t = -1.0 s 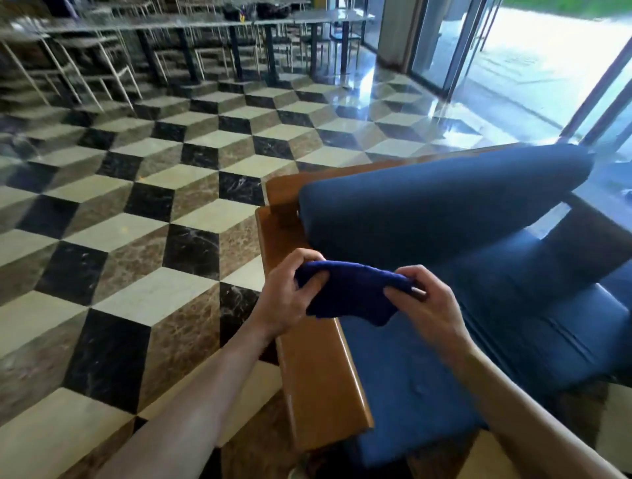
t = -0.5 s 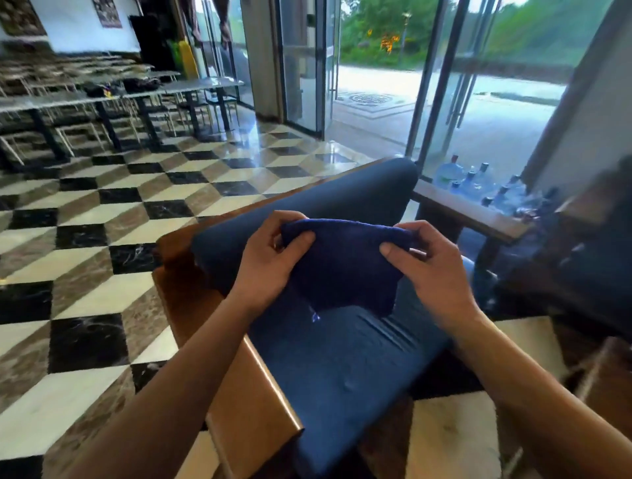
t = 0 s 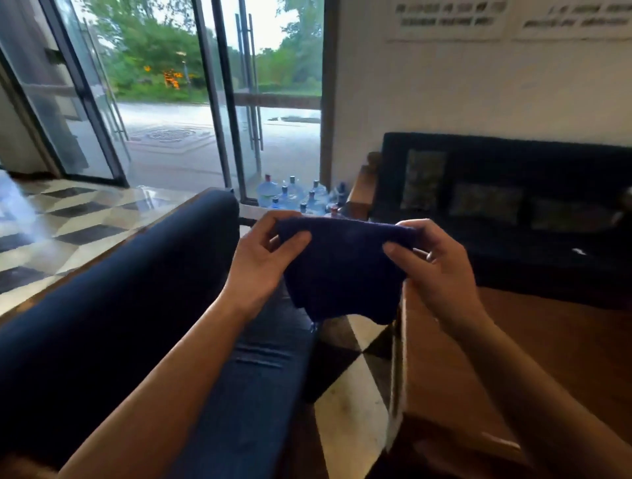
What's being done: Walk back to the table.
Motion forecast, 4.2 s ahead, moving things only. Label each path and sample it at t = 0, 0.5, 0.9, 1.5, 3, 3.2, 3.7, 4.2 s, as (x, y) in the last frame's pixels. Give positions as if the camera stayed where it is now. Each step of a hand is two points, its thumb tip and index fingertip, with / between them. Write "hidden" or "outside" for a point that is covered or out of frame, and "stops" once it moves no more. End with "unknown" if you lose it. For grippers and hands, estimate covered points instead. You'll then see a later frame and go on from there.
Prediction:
blue rag: (345, 268) (516, 327) outside hidden hidden hidden hidden outside
left hand: (313, 237)/(313, 222) (482, 276)/(491, 262) outside unknown
right hand: (394, 244)/(395, 232) (599, 332)/(605, 318) unknown

